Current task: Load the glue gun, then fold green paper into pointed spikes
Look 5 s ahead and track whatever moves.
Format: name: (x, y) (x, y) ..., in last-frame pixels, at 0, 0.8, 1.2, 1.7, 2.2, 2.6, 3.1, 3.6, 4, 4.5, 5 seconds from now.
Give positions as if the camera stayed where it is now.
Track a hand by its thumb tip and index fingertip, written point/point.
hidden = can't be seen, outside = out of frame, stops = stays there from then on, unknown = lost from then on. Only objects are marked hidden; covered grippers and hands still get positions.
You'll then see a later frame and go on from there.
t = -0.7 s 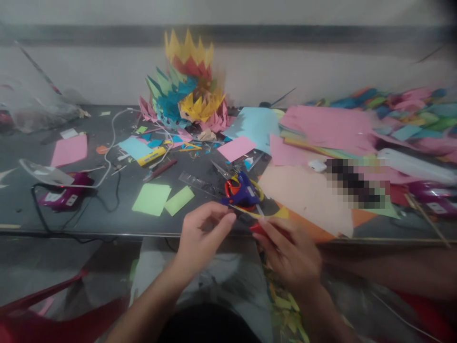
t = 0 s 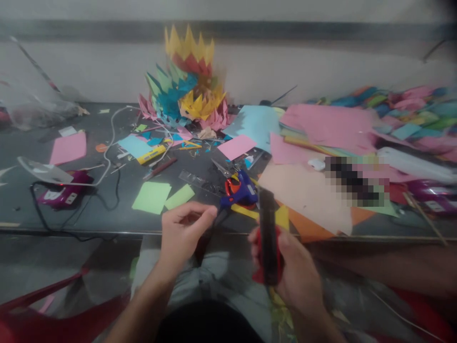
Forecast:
red and black utility knife: (268, 246) (239, 266) (242, 264) (248, 263) (247, 270) (245, 269) (258, 267) (260, 276) (248, 273) (257, 268) (266, 277)
left hand: (212, 207)/(211, 214) (223, 213)/(224, 223) (208, 209)/(210, 218) (218, 225)/(214, 240) (227, 213)/(231, 215) (225, 218)/(227, 222) (211, 212)/(213, 221) (233, 216)/(241, 216) (227, 217)/(229, 219) (204, 207)/(204, 211) (250, 242)/(258, 235)
right hand: (276, 230)/(254, 226) (242, 244)/(226, 251) (248, 243)/(232, 244) (254, 242)/(237, 242) (252, 247)/(235, 250) (249, 252)/(235, 254) (263, 246)/(246, 245) (264, 252)/(244, 254) (250, 250)/(236, 255) (261, 253)/(244, 253) (269, 255)/(250, 258)

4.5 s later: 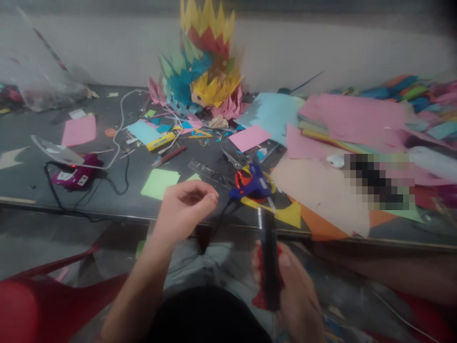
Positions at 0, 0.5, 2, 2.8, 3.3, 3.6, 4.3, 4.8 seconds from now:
red and black utility knife: (269, 262) (278, 273) (271, 269) (265, 269) (298, 200) (295, 195) (300, 193) (300, 192)
left hand: (217, 197)/(217, 202) (262, 236)/(271, 230) (245, 202)/(246, 203) (221, 181)/(227, 191) (247, 198)/(248, 187) stops
right hand: (275, 248)/(254, 246) (284, 251)/(261, 252) (278, 251)/(257, 248) (273, 249)/(252, 247) (293, 203)/(279, 189) (294, 200)/(275, 187) stops

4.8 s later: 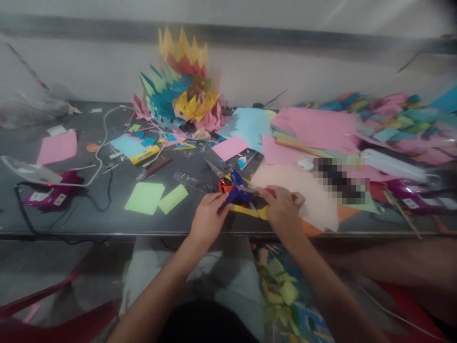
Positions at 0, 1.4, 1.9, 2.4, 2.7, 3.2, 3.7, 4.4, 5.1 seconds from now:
red and black utility knife: (276, 195) (276, 196) (276, 194) (278, 186) (274, 187) (276, 183) (273, 186) (275, 184) (282, 184)
right hand: (271, 200)/(256, 190) (272, 202)/(258, 191) (271, 200)/(256, 189) (272, 189)/(261, 179) (271, 192)/(256, 186) (267, 187)/(254, 182) (270, 190)/(255, 185) (270, 188)/(257, 182) (276, 187)/(262, 180)

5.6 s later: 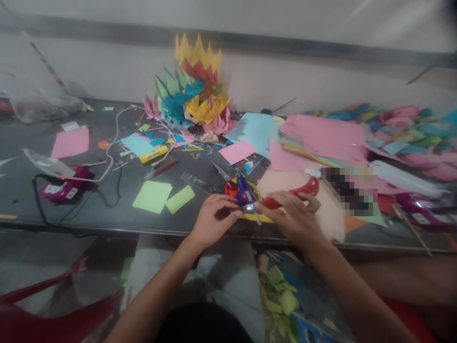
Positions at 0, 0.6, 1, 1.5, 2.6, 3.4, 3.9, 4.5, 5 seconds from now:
red and black utility knife: (284, 198) (289, 202) (323, 207) (305, 224) (279, 248) (279, 248) (270, 239) stops
left hand: (239, 211)/(239, 209) (237, 210)/(235, 215) (253, 227)/(249, 237) (252, 223)/(251, 218) (237, 214)/(239, 218) (232, 219)/(230, 224) (231, 212)/(227, 218) (231, 209)/(230, 210) (229, 209)/(230, 213)
right hand: (274, 209)/(255, 203) (277, 214)/(258, 209) (309, 211)/(293, 196) (296, 228)/(278, 211) (272, 243)/(268, 221) (267, 248)/(262, 228) (259, 239)/(252, 223) stops

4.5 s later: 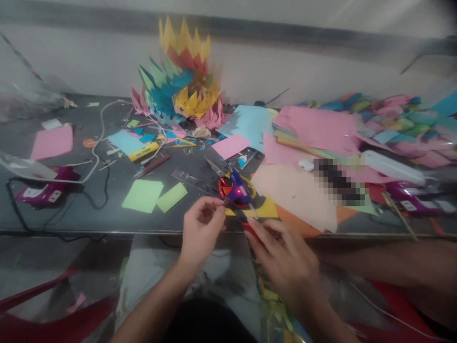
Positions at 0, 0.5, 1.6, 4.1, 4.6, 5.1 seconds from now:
red and black utility knife: (258, 234) (259, 234) (260, 239) hidden (243, 266) (249, 269)
left hand: (223, 206)/(223, 206) (221, 205)/(222, 209) (215, 211)/(215, 216) (215, 212)/(219, 216) (213, 217)/(217, 223) (211, 215)/(214, 221)

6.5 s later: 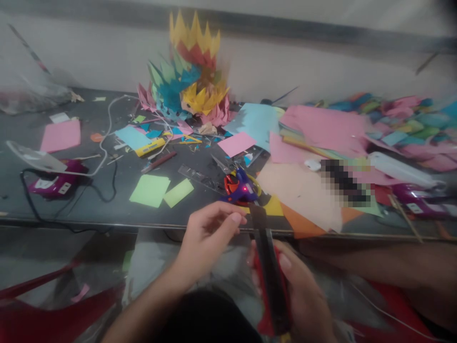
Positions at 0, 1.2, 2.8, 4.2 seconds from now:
red and black utility knife: (270, 274) (254, 266) (262, 274) hidden
left hand: (238, 213)/(245, 217) (232, 217)/(234, 225) (245, 220)/(241, 238) (245, 230)/(235, 238)
right hand: (274, 249)/(250, 253) (258, 250)/(242, 245) (244, 260)/(241, 295) unknown

